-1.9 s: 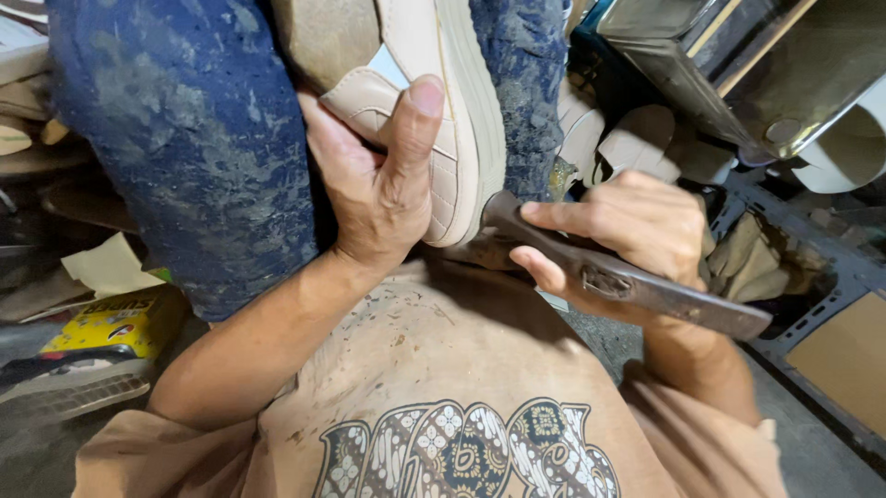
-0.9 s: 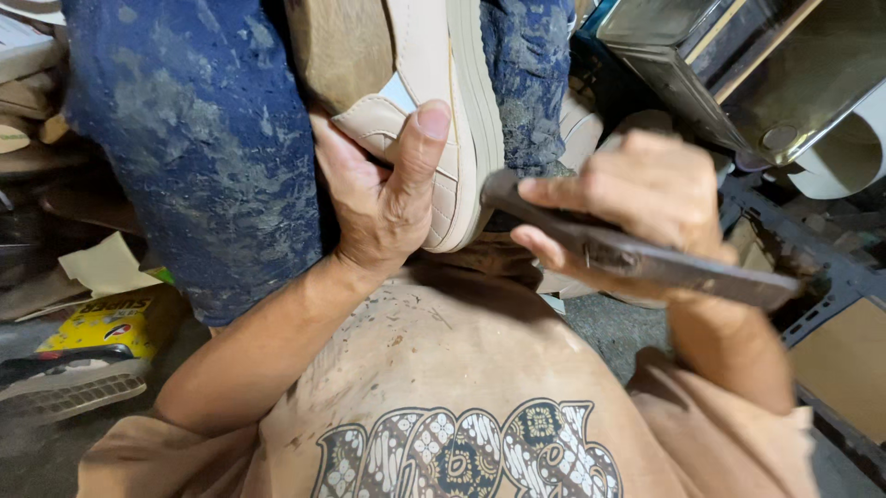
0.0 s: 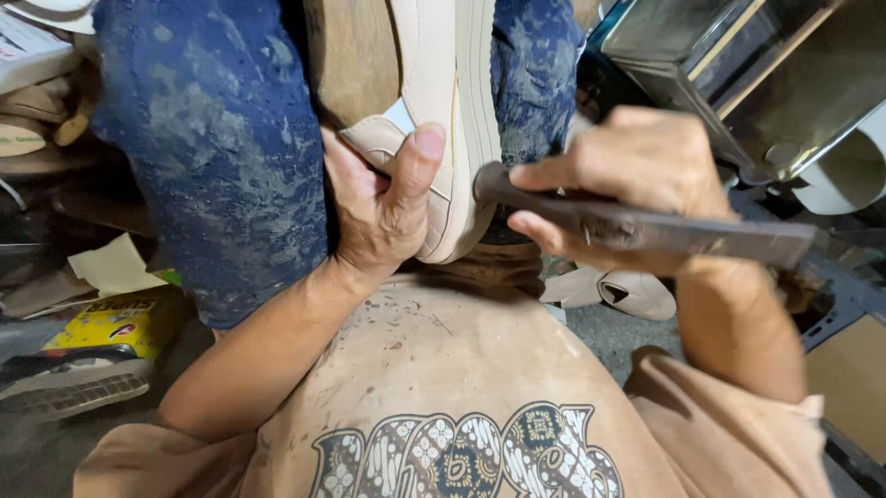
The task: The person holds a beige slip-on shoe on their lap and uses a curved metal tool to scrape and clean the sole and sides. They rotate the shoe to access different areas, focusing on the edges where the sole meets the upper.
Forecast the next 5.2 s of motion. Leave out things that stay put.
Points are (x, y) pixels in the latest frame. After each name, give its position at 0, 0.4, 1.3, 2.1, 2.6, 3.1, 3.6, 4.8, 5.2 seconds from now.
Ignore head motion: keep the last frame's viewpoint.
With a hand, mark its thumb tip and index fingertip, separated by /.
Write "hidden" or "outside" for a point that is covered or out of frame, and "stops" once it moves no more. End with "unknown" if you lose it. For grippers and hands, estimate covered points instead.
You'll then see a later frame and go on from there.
beige slip-on shoe on a wooden last: (419, 94) (422, 98) (420, 128) (446, 216) (434, 204) (431, 202) (436, 195) (447, 205) (568, 164)
metal cobbler's hammer: (612, 228) (598, 218) (557, 244) (683, 256) (552, 289) (569, 269) (595, 238) (789, 158) (699, 316)
left hand: (427, 140)/(354, 90) (425, 149)/(332, 85) (398, 190)/(348, 126) (408, 227)/(358, 146) (413, 164)/(356, 73) (418, 164)/(357, 75) (429, 170)/(372, 72) (426, 222)/(393, 92) (545, 185)/(517, 98)
right hand: (517, 226)/(529, 197) (496, 202)/(509, 179) (473, 238)/(486, 213) (564, 245)/(574, 206) (488, 255)/(509, 222) (491, 232)/(509, 203) (508, 206)/(522, 182) (637, 192)/(647, 131) (635, 264)/(661, 232)

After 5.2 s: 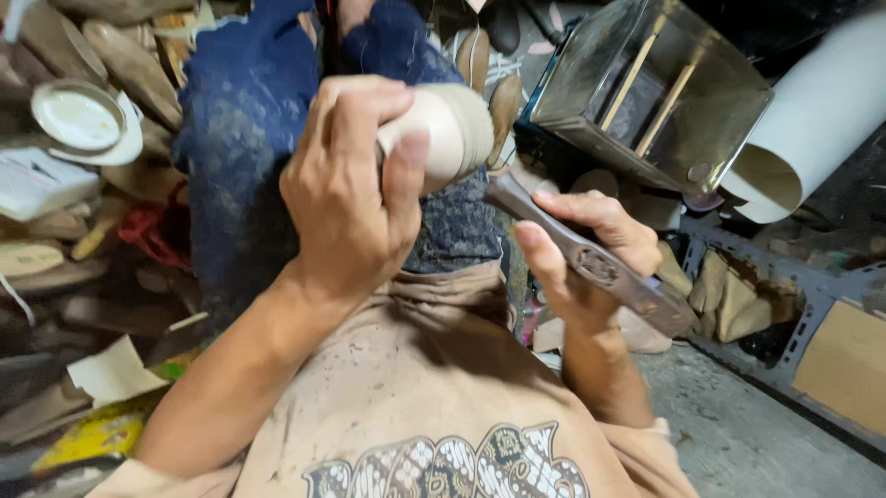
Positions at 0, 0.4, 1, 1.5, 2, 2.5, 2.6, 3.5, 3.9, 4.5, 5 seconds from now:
beige slip-on shoe on a wooden last: (436, 141) (447, 132) (438, 163) (413, 161) (390, 166) (378, 174) (376, 177) (370, 141) (359, 135) (356, 146) (367, 147)
metal cobbler's hammer: (595, 263) (565, 251) (612, 243) (590, 238) (588, 277) (573, 211) (570, 218) (559, 294) (529, 274) (517, 220) (540, 279)
left hand: (414, 144)/(401, 113) (418, 113)/(419, 109) (411, 164)/(419, 155) (424, 190)/(432, 185) (423, 226)/(431, 211) (416, 238)/(425, 224) (414, 238)/(422, 226) (337, 148)/(340, 129) (330, 150)/(328, 139) (333, 155)/(336, 151) (334, 139)/(328, 149)
right hand: (535, 232)/(550, 208) (506, 206)/(533, 185) (520, 230)/(534, 201) (496, 219)/(514, 214) (502, 254)/(517, 227) (476, 229)/(487, 220) (481, 234)/(488, 223) (495, 263)/(513, 237) (464, 234)/(479, 218) (446, 231)/(465, 221) (476, 254)/(495, 229)

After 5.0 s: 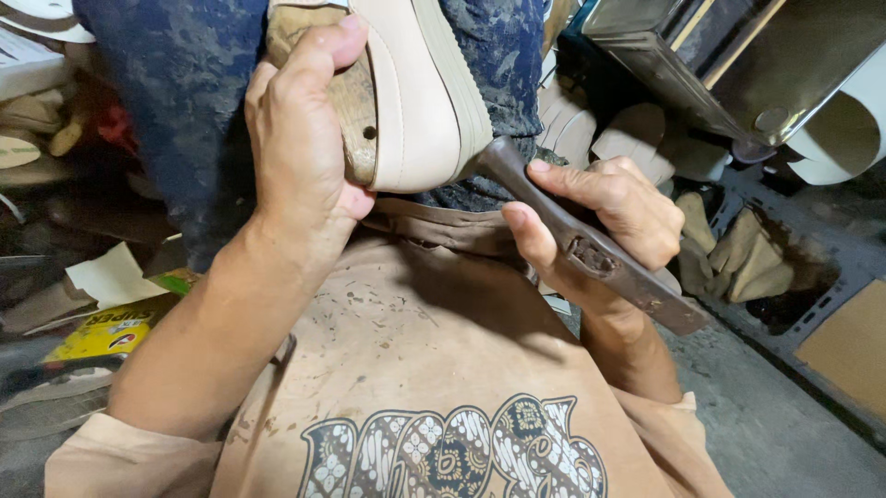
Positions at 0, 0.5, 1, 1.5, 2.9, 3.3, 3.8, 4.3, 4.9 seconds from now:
beige slip-on shoe on a wooden last: (392, 53) (389, 61) (395, 72) (392, 71) (400, 64) (403, 52) (400, 68) (397, 171) (404, 161)
metal cobbler's hammer: (591, 253) (577, 207) (581, 233) (561, 205) (565, 217) (573, 187) (533, 87) (568, 281) (550, 244)
left hand: (349, 37)/(340, 51) (358, 67)/(356, 54) (372, 74)/(360, 54) (370, 92)/(364, 71) (386, 118)/(368, 37) (389, 124)/(371, 41) (392, 121)/(368, 48) (399, 186)/(385, 110) (406, 179)/(341, 98)
right hand: (517, 213)/(544, 182) (487, 179)/(499, 164) (500, 211)/(516, 179) (482, 189)/(490, 170) (489, 191)/(507, 162) (486, 169)/(499, 144) (463, 107)/(488, 85) (511, 260)/(520, 239) (472, 236)/(483, 213)

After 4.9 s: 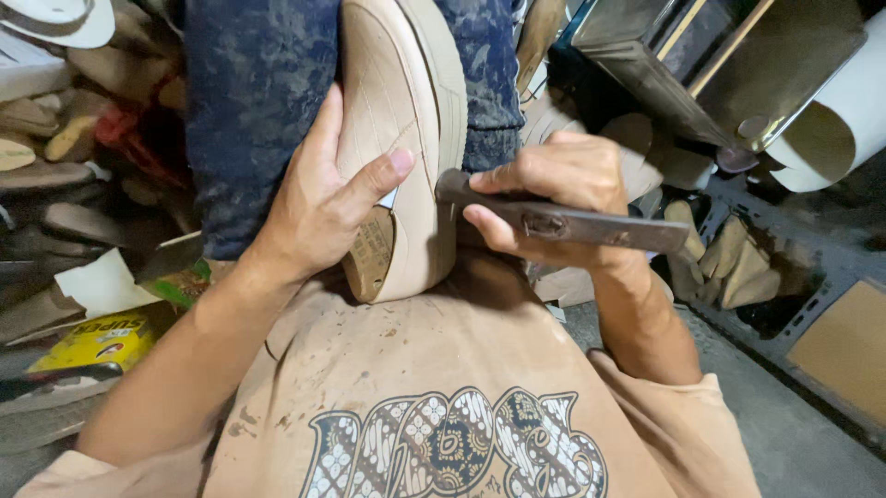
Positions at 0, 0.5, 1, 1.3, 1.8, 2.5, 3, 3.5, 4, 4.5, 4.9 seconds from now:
metal cobbler's hammer: (547, 223) (567, 220) (560, 206) (568, 147) (574, 240) (584, 173) (587, 201) (591, 166) (599, 172) (607, 159) (595, 56)
left hand: (404, 161)/(339, 84) (400, 171)/(347, 92) (412, 175)/(342, 97) (416, 172)/(350, 94) (409, 190)/(341, 78) (411, 193)/(340, 84) (416, 199)/(340, 80) (418, 207)/(348, 93) (418, 213)/(345, 91) (424, 213)/(353, 93) (426, 212)/(358, 100)
right hand: (470, 215)/(481, 193) (492, 196)/(511, 170) (489, 174)/(504, 154) (478, 153)/(490, 136) (502, 216)/(517, 190) (491, 151)/(503, 138) (506, 169)/(524, 140) (503, 129)/(514, 113) (506, 157)/(523, 132) (516, 129)/(535, 102) (489, 88)/(503, 72)

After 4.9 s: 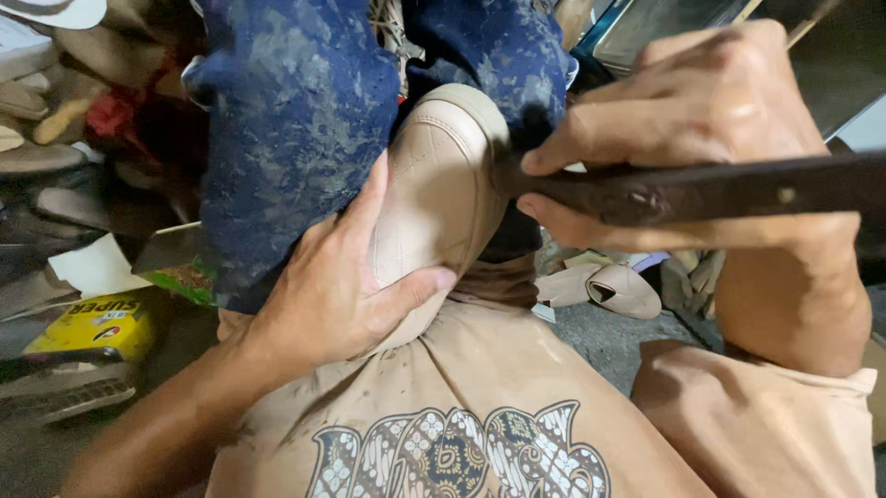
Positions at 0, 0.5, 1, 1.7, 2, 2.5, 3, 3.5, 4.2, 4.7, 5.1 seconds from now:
beige slip-on shoe on a wooden last: (436, 219) (440, 220) (449, 215) (445, 229) (453, 228) (456, 224) (453, 228) (441, 153) (404, 158) stops
metal cobbler's hammer: (637, 198) (673, 270) (661, 269) (682, 254) (704, 258) (690, 257) (662, 109) (792, 263) (797, 301) (690, 283) (659, 268)
left hand: (445, 284)/(383, 159) (447, 288)/(383, 155) (455, 292)/(395, 152) (453, 301)/(392, 162) (459, 302)/(400, 156) (465, 304)/(405, 162) (459, 311)/(411, 197) (425, 256)/(473, 85) (529, 193)/(511, 12) (518, 215)/(499, 39) (511, 230)/(500, 37)
right hand: (526, 207)/(541, 190) (572, 241)/(590, 205) (566, 212)/(581, 187) (567, 239)/(580, 219) (588, 231)/(610, 199) (581, 225)/(598, 183) (546, 206)/(541, 163) (718, 246)/(711, 213) (723, 296)/(747, 245) (642, 258)/(634, 216) (603, 236)/(624, 178)

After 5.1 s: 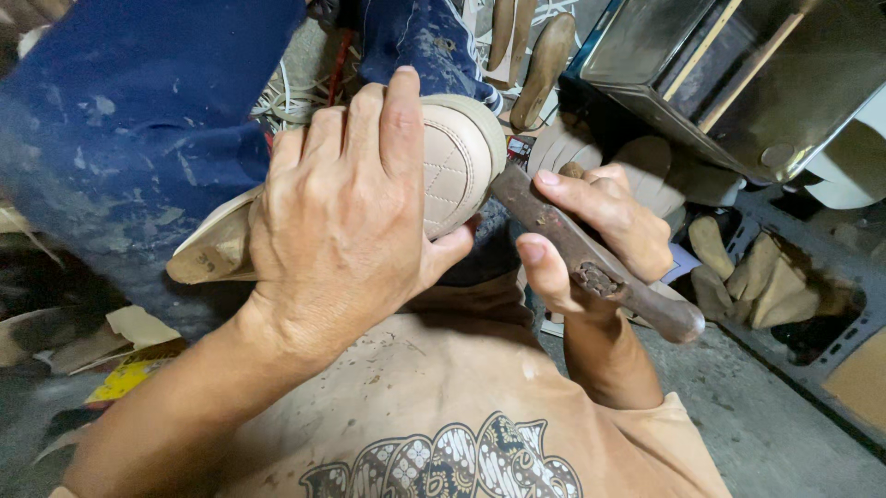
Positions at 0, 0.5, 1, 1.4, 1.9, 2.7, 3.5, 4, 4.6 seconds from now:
beige slip-on shoe on a wooden last: (346, 191) (340, 204) (319, 199) (323, 196) (314, 196) (326, 203) (351, 182) (344, 187) (347, 201)
metal cobbler's hammer: (595, 274) (617, 239) (649, 299) (605, 316) (617, 293) (742, 248) (560, 361) (575, 322) (575, 330)
left hand: (466, 250)/(405, 80) (458, 244)/(405, 96) (454, 250)/(451, 117) (456, 260)/(448, 106) (463, 196)/(454, 124) (272, 296)/(278, 227) (352, 154)/(272, 137) (358, 164)/(295, 152) (364, 178)/(294, 162)
right hand: (536, 247)/(554, 190) (524, 229)/(524, 178) (581, 311)/(566, 224) (543, 290)/(564, 229) (542, 266)/(555, 217) (668, 248)/(660, 176) (503, 332)/(533, 274) (503, 298)/(511, 256) (508, 317)/(521, 255)

